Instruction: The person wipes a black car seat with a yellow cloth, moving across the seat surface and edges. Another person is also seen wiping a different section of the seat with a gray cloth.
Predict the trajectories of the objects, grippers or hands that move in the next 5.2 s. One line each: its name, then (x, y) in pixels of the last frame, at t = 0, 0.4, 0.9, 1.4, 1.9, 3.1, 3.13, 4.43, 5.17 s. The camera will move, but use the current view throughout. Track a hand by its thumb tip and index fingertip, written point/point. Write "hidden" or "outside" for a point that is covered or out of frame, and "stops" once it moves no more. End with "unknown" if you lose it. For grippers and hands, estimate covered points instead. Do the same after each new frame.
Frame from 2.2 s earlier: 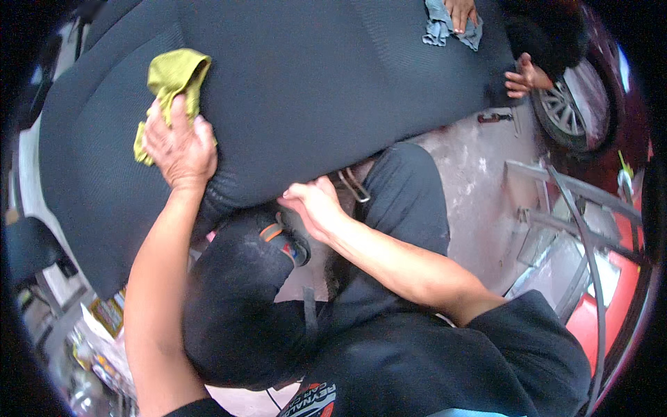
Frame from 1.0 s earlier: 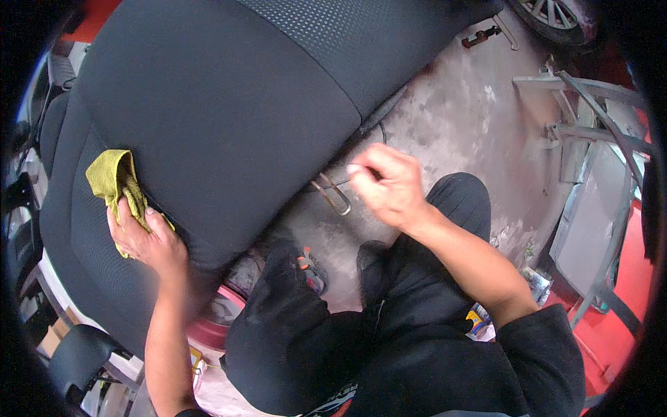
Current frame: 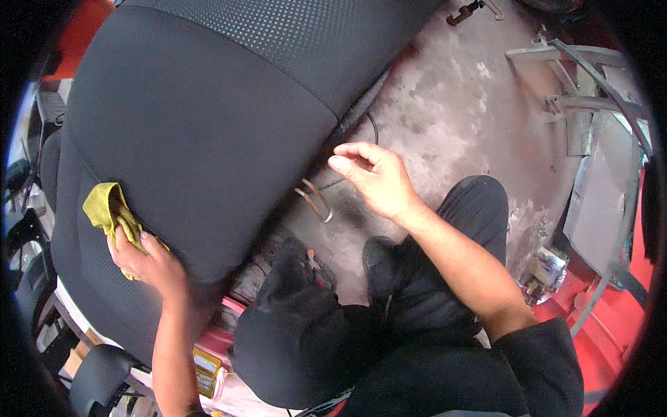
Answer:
yellow cloth: (113, 217) (111, 218) (115, 215) (113, 219) (123, 216) (301, 138) (281, 174) (219, 261) (109, 153)
black car seat cushion: (200, 125) (200, 125) (200, 125) (200, 125) (200, 125) (178, 109) (179, 111) (198, 112) (192, 112)
left hand: (141, 234)/(116, 225) (142, 237)/(116, 228) (144, 232)/(119, 223) (140, 233)/(115, 225) (149, 237)/(125, 226) (294, 170)/(304, 155) (279, 202)/(287, 188) (217, 286)/(200, 280) (83, 150)/(72, 130)
right hand: (334, 166)/(338, 155) (326, 151)/(327, 154) (323, 143)/(324, 150) (324, 147)/(331, 149) (282, 181)/(309, 122) (317, 243)/(312, 232) (321, 241)/(316, 231) (338, 239)/(333, 224) (329, 234)/(315, 206)

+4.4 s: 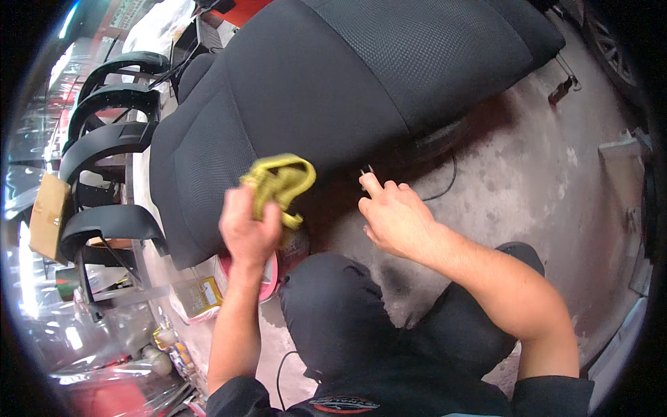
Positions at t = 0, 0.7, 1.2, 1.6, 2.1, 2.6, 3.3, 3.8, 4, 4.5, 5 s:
yellow cloth: (278, 186) (246, 86) (424, 215) (221, 129) (288, 189) (350, 255) (373, 232) (380, 226) stops
black car seat cushion: (318, 94) (312, 93) (298, 90) (308, 90) (301, 89) (308, 111) (308, 127) stops
left hand: (265, 201)/(257, 189) (230, 73)/(227, 58) (392, 217)/(422, 205) (210, 124)/(212, 104) (315, 223)/(333, 213) (339, 256)/(345, 246) (340, 216)/(351, 208) (312, 195)/(316, 196) stops
right hand: (373, 226)/(376, 212) (370, 223)/(369, 195) (354, 235)/(347, 197) (373, 221)/(371, 196) (373, 227)/(373, 203) (375, 222)/(371, 197) (375, 233)/(368, 204) (384, 224)/(372, 200) stops

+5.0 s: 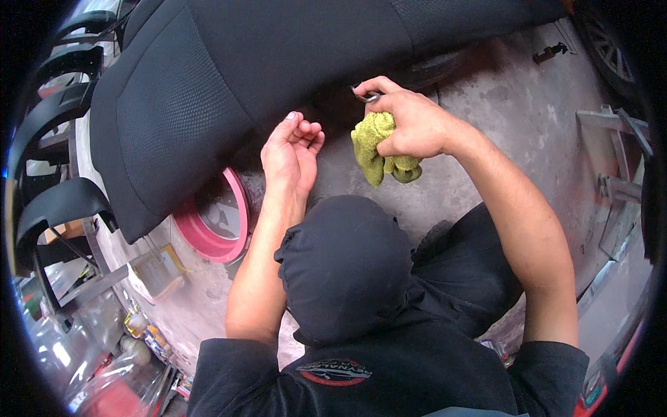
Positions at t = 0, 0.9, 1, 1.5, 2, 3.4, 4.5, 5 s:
left hand: (293, 116)/(301, 117) (301, 122)/(305, 125) (303, 126)/(307, 127) (309, 116)/(314, 116) (327, 129)/(332, 132) (310, 146)/(305, 131) (302, 147)/(309, 150) (234, 142)/(226, 139)
right hand: (387, 147)/(373, 123) (390, 146)/(376, 120) (390, 147)/(376, 121) (390, 149)/(376, 124) (392, 148)/(379, 124) (387, 151)/(376, 122) (397, 152)/(385, 134) (396, 150)/(384, 130)

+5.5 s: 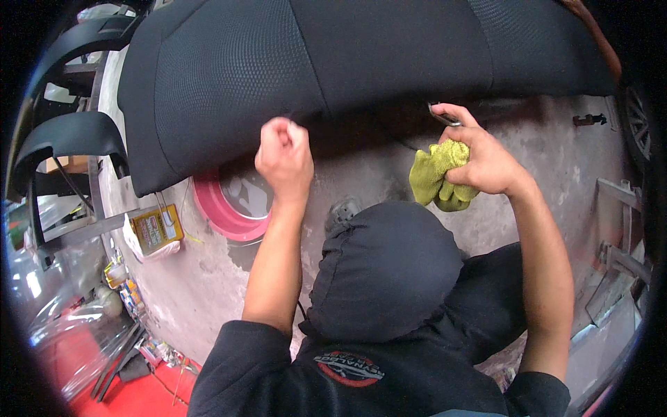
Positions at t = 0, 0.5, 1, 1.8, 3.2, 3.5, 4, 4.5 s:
black car seat cushion: (388, 44) (390, 45) (390, 47) hidden (386, 38) (387, 39) (393, 32) (375, 23)
left hand: (294, 128)/(292, 128) (306, 144)/(306, 143) (292, 132)/(295, 135) (300, 124)/(302, 130) (388, 166)/(392, 143) (391, 140)/(399, 113) (381, 150)/(387, 127) (361, 194)/(379, 176)

